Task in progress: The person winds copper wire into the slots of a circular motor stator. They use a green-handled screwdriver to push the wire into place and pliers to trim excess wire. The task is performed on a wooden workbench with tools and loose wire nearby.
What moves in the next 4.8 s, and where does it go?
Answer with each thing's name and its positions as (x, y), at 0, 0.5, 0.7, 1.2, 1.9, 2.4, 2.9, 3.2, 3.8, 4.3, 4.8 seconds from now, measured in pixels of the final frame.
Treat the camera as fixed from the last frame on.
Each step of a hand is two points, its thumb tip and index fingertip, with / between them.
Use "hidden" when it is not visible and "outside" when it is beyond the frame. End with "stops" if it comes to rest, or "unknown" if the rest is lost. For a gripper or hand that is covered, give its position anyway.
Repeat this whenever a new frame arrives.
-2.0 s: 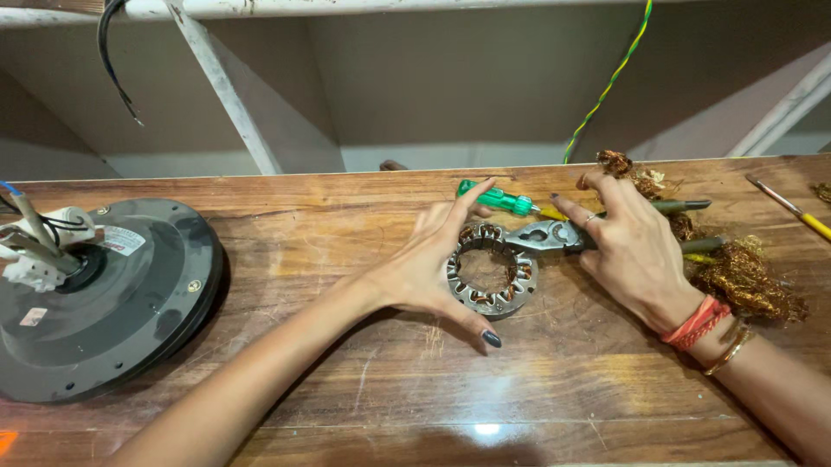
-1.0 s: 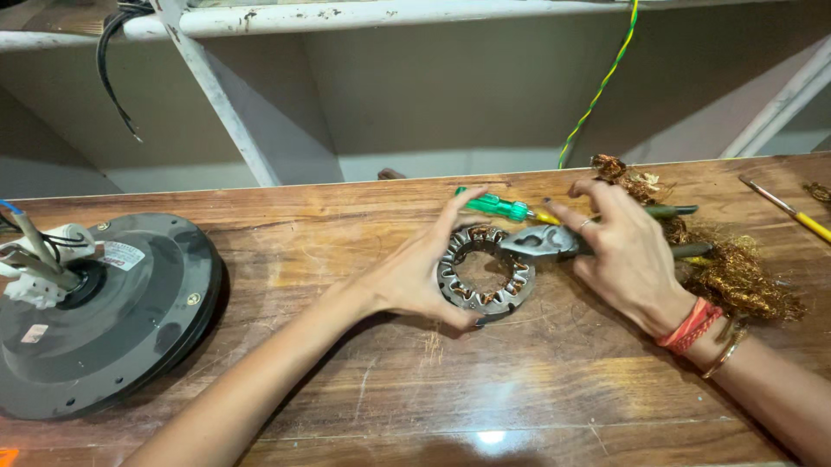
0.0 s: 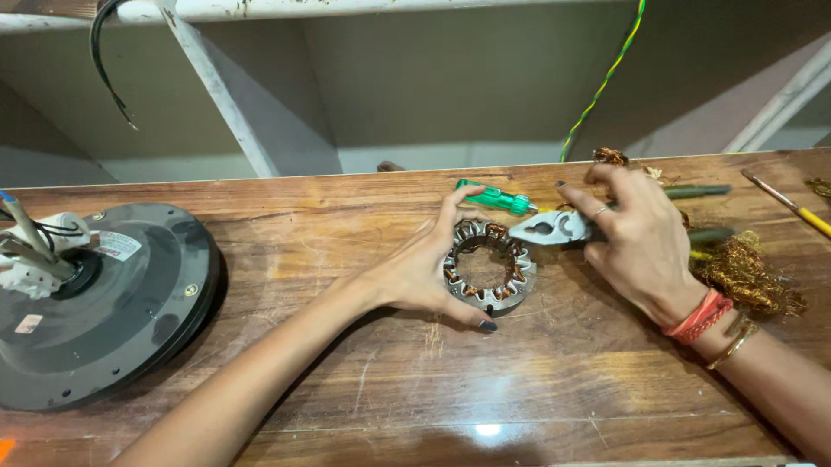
small bundle of copper wire strands: hidden hidden hidden hidden (563, 254) (560, 256) (558, 254) (567, 284) stops
left hand: (486, 327)/(476, 182) (492, 328)/(483, 187) (487, 325)/(483, 189) (490, 324)/(479, 196) (488, 327)/(477, 188) (488, 325)/(480, 188) (479, 327)/(484, 189) (479, 337)/(488, 201) (483, 335)/(494, 254) (482, 332)/(497, 263) (481, 333)/(494, 271)

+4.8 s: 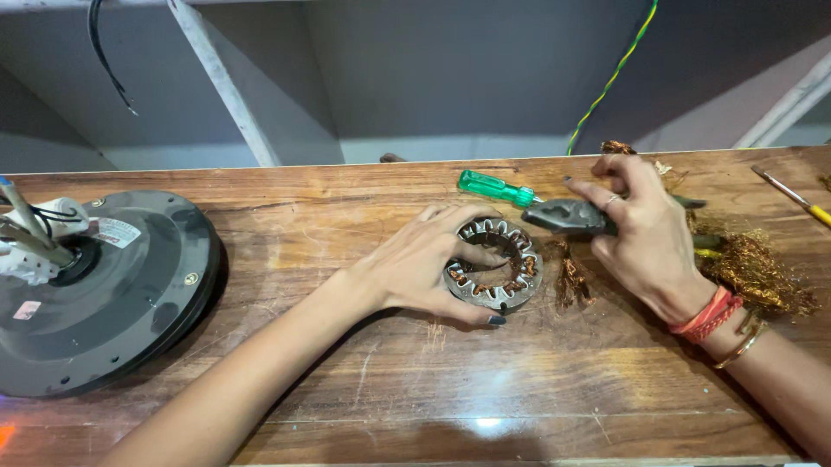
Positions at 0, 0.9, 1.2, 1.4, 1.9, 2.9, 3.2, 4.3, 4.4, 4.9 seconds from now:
pliers with dark green handles: (602, 218) (628, 206) stops
small bundle of copper wire strands: (571, 278) (571, 278) (571, 278) (570, 279) (584, 290) (392, 119) (405, 123) (470, 212) stops
left hand: (483, 326)/(496, 263) (483, 321)/(495, 254) (484, 318)/(496, 239) (492, 320)/(493, 208) (503, 286)/(503, 196) (383, 144)/(384, 128) (393, 146)/(392, 129) (465, 220)/(492, 202) (475, 220)/(489, 200) (488, 220)/(487, 197)
right hand: (599, 232)/(565, 185) (606, 231)/(602, 178) (616, 179)/(611, 161) (562, 244)/(560, 225) (581, 271)/(558, 259) (641, 176)/(634, 153) (660, 135)/(664, 94) (527, 218)/(512, 207) (525, 218)/(510, 206) (517, 225)/(508, 205)

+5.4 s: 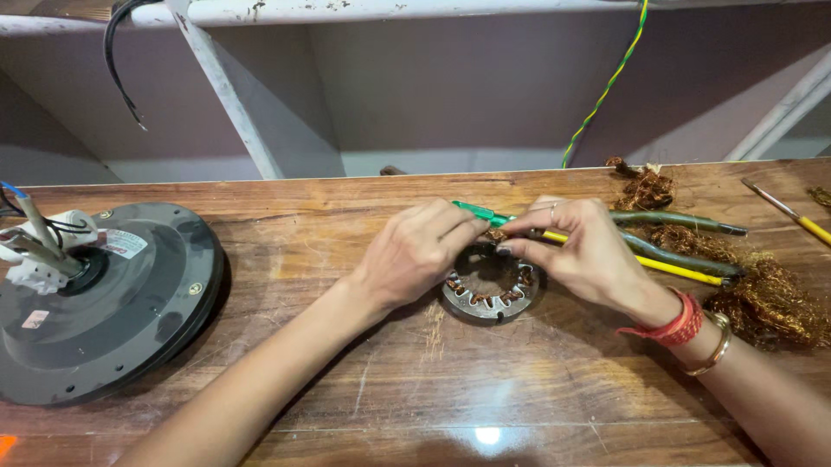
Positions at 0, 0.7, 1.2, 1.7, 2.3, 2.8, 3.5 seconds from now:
circular metal motor stator: (490, 276) (490, 276) (490, 276) (490, 276) (490, 276) (487, 276) (474, 249)
small bundle of copper wire strands: (495, 235) (520, 231) (507, 234) (501, 210) (665, 216) (757, 219) hidden
left hand: (468, 243)/(479, 221) (460, 238)/(481, 220) (462, 224)/(473, 218) (471, 226)/(474, 200) (465, 209)/(461, 213) (475, 329)/(489, 206) (460, 306)/(471, 184)
right hand: (511, 247)/(501, 227) (532, 217)/(520, 240) (520, 245)/(512, 231) (531, 225)/(518, 215) (556, 223)/(538, 201) (787, 235)/(799, 238) (639, 257)/(633, 210)

